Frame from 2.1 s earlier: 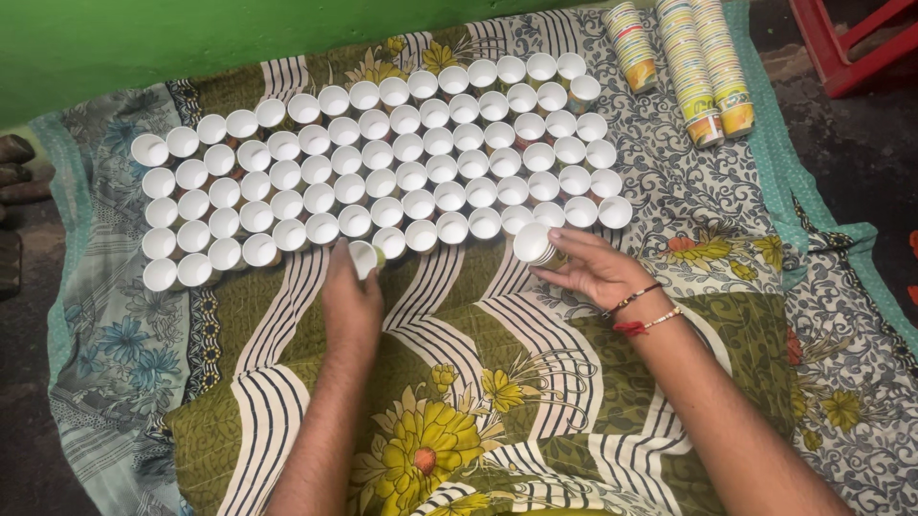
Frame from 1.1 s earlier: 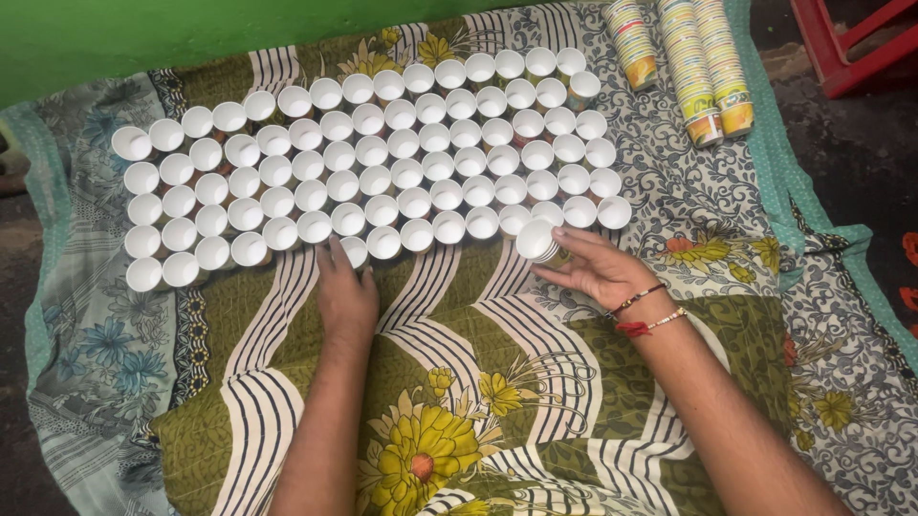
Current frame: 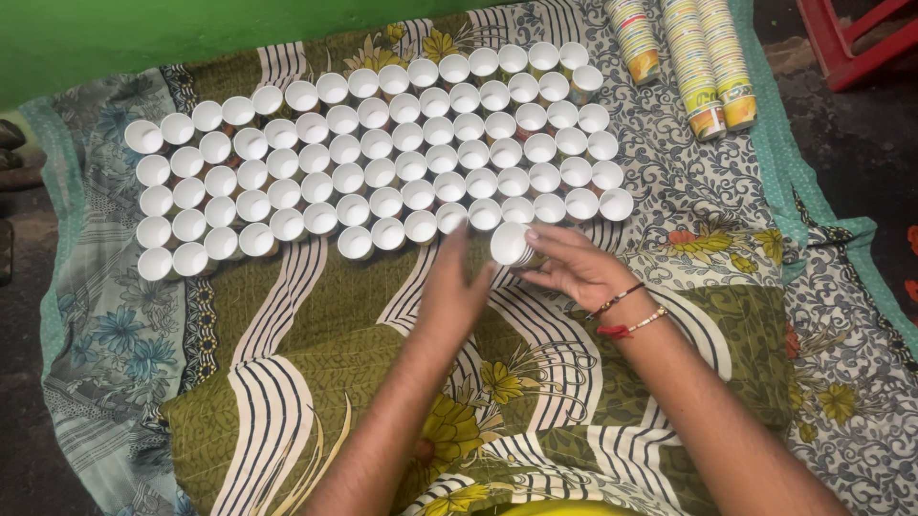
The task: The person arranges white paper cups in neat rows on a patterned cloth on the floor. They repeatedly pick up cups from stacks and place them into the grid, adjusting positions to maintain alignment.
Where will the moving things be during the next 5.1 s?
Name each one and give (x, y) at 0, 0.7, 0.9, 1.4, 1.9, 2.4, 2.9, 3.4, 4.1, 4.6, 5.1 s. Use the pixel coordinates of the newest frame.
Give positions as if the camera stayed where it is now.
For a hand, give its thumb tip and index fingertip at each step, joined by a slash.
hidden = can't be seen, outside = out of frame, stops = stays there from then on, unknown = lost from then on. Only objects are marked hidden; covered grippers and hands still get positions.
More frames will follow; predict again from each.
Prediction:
white paper cup: hidden (503, 254) (501, 252) (432, 243) (323, 264) (323, 258) (326, 261) (323, 268) (326, 251) stops
small stack of white paper cups: (514, 245) (521, 254) (521, 252) (536, 235) (539, 233) (538, 234) (538, 236) (531, 239) (530, 240) (512, 246) (516, 252)
left hand: (494, 266)/(462, 218) (512, 267)/(490, 224) (508, 266)/(487, 225) (443, 258)/(417, 217) (334, 275)/(306, 243) (330, 273)/(307, 238) (334, 273)/(313, 238) (347, 292)/(306, 269) (353, 282)/(315, 255) (499, 270)/(473, 220) (506, 262)/(489, 222)
right hand: (536, 237)/(520, 228) (523, 251)/(510, 235) (523, 251)/(510, 237) (552, 227)/(541, 221) (562, 228)/(547, 218) (558, 227)/(547, 221) (559, 229)/(546, 221) (553, 232)/(545, 226) (549, 233)/(539, 228) (532, 240)/(517, 231) (522, 251)/(513, 234)

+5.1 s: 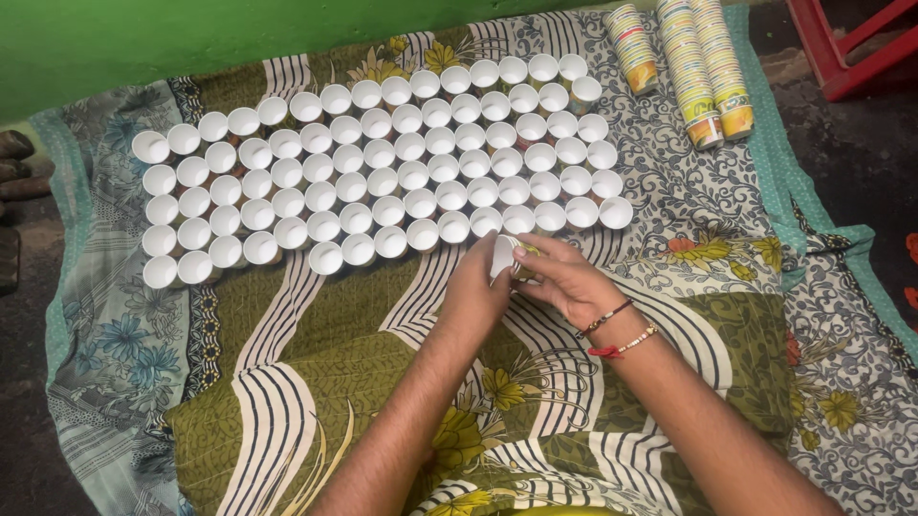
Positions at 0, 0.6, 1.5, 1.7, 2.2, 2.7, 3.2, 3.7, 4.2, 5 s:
white paper cup: (502, 258) (501, 254) (316, 264) (293, 270) (290, 269) (293, 266) stops
small stack of white paper cups: (518, 258) (523, 256) (543, 228) (543, 226) (541, 221) (535, 220) (530, 224) (512, 233) (516, 240) hidden
left hand: (508, 269)/(491, 229) (504, 268)/(488, 231) (325, 275)/(298, 243) (299, 281)/(273, 252) (295, 280)/(275, 251) (302, 276)/(281, 249) (307, 277)/(280, 248) (445, 256)/(420, 215) (509, 258)/(492, 209) (494, 255)/(472, 211)
right hand: (524, 257)/(516, 241) (521, 254)/(513, 239) (563, 225)/(548, 216) (561, 222)/(548, 215) (561, 219)/(544, 210) (552, 217)/(538, 202) (545, 223)/(536, 206) (527, 229)/(516, 219) (516, 247)/(509, 224) (529, 241)/(519, 223)

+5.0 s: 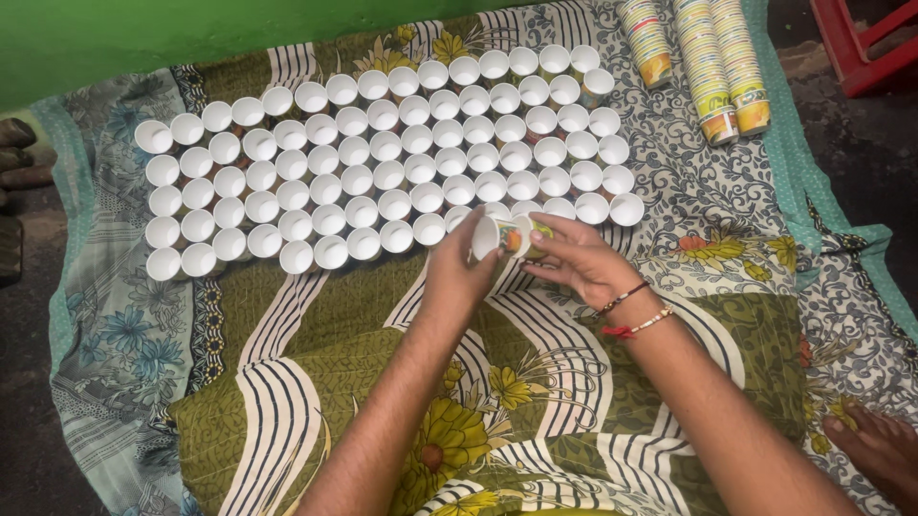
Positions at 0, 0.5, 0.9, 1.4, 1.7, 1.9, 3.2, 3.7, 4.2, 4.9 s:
white paper cup: (493, 238) (372, 247) (270, 270) (253, 280) (262, 275) stops
white paper cup: (531, 235) (544, 225) (544, 223) (542, 222) (540, 221) (540, 220) (523, 254) (459, 248) (310, 258) (215, 279)
left hand: (501, 253)/(479, 208) (386, 252)/(358, 219) (281, 278)/(253, 246) (264, 291)/(235, 260) (272, 284)/(247, 254) (275, 284)/(250, 255) (528, 280)/(507, 213) (469, 267)/(447, 214) (328, 270)/(295, 231) (234, 289)/(193, 259)
right hand: (537, 239)/(526, 219) (557, 228)/(550, 205) (559, 219)/(544, 205) (559, 220)/(544, 210) (559, 222)/(549, 208) (559, 224)/(548, 209) (536, 255)/(522, 227) (570, 229)/(559, 222) (619, 207)/(608, 201) (597, 208)/(588, 199)

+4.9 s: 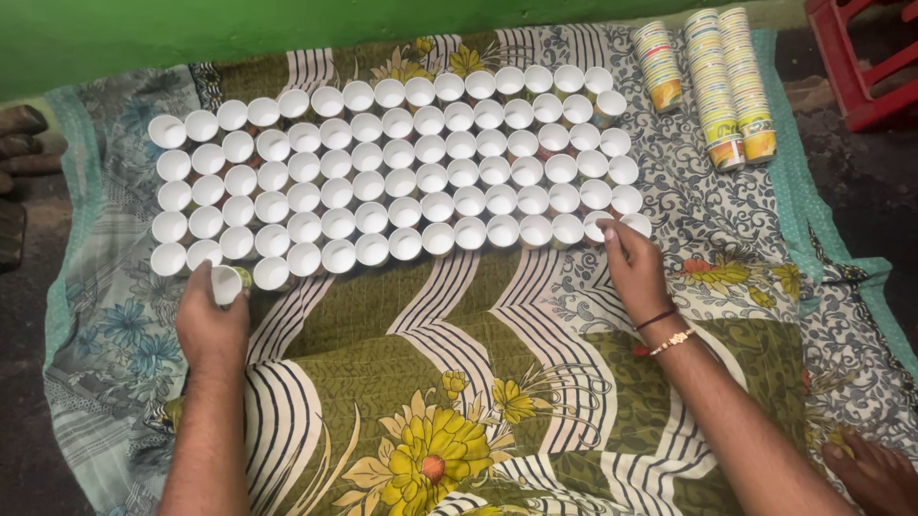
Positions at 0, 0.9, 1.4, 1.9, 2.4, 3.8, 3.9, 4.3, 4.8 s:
white paper cup: (228, 284) (239, 288) (249, 282) (247, 284) (247, 278) stops
left hand: (244, 295)/(205, 262) (252, 299)/(221, 267) (265, 306)/(226, 268) (287, 315)/(249, 287) (284, 315)/(243, 285) (375, 277)/(376, 228) (389, 272)/(392, 220) (447, 237)/(452, 177) (499, 200)/(513, 135)
right hand: (609, 233)/(599, 223) (579, 242)/(569, 227) (581, 249)/(570, 234) (580, 251)/(570, 237) (583, 253)/(573, 238) (612, 250)/(608, 234) (620, 244)/(613, 228) (655, 224)/(646, 203) (692, 181)/(688, 161)

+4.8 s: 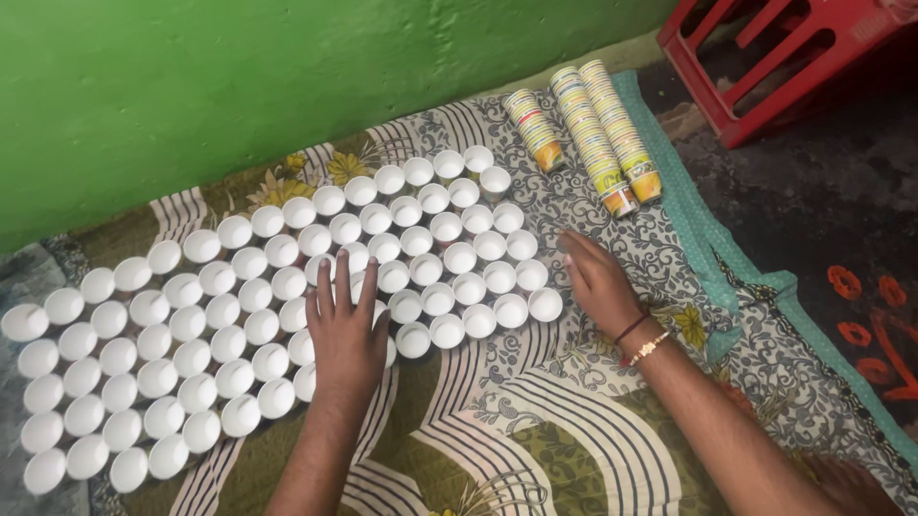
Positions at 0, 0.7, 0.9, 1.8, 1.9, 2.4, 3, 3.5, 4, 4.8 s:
stack of yellow-orange printed cups: (535, 130) (535, 130) (535, 130) (540, 99) (540, 104) (552, 126) (555, 153) (558, 171) (570, 191) (509, 243)
short stack of green printed cups: hidden hidden hidden hidden hidden hidden hidden (538, 113) (550, 135) (550, 135)
left hand: (379, 325)/(372, 261) (421, 251)/(412, 198) (425, 240)/(418, 187) (410, 187)/(406, 136) (409, 188)/(404, 137) (387, 198)/(383, 146) (401, 222)/(400, 166) (395, 231)/(399, 173) (384, 255)/(391, 190) (469, 316)/(441, 242)
right hand: (569, 258)/(561, 237) (575, 210)/(565, 191) (575, 199)/(563, 177) (536, 125)/(526, 116) (536, 127)/(526, 115) (549, 151)/(541, 130) (551, 166)/(545, 147) (550, 162)/(542, 151) (571, 171)/(562, 158) (511, 228)/(499, 203)

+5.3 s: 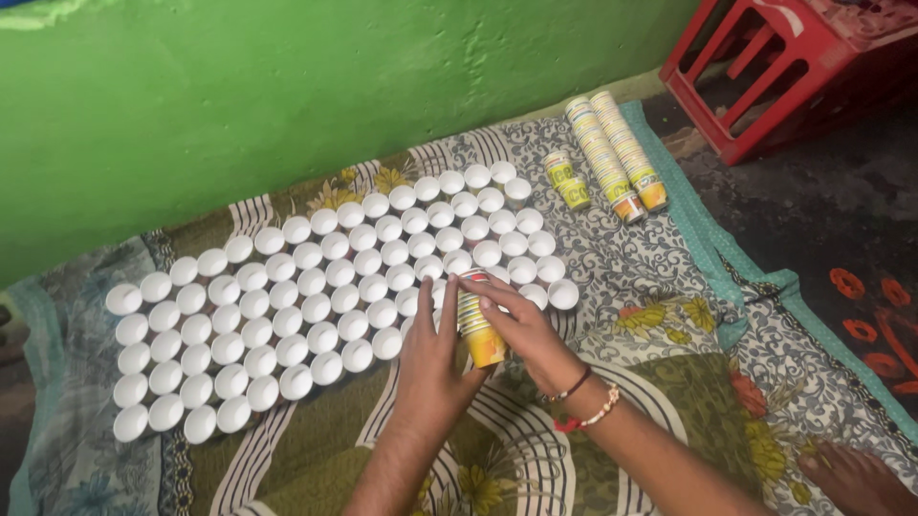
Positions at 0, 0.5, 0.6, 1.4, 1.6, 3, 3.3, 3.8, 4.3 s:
stack of yellow-orange printed cups: (480, 318) (475, 328) (472, 326) (468, 351) (480, 350) (468, 335) (465, 343) stops
left hand: (485, 364)/(452, 277) (480, 374)/(445, 290) (483, 379)/(442, 287) (499, 403)/(434, 312) (512, 413)/(460, 328) (462, 339)/(431, 305) (460, 343)/(444, 309) (456, 344)/(442, 312) (454, 345)/(438, 315)
right hand: (482, 305)/(462, 283) (477, 323)/(463, 289) (475, 324)/(461, 290) (473, 344)/(468, 310) (470, 357)/(465, 310) (465, 360)/(449, 303) (464, 366)/(440, 314) (463, 368)/(437, 318) (462, 371)/(435, 320)

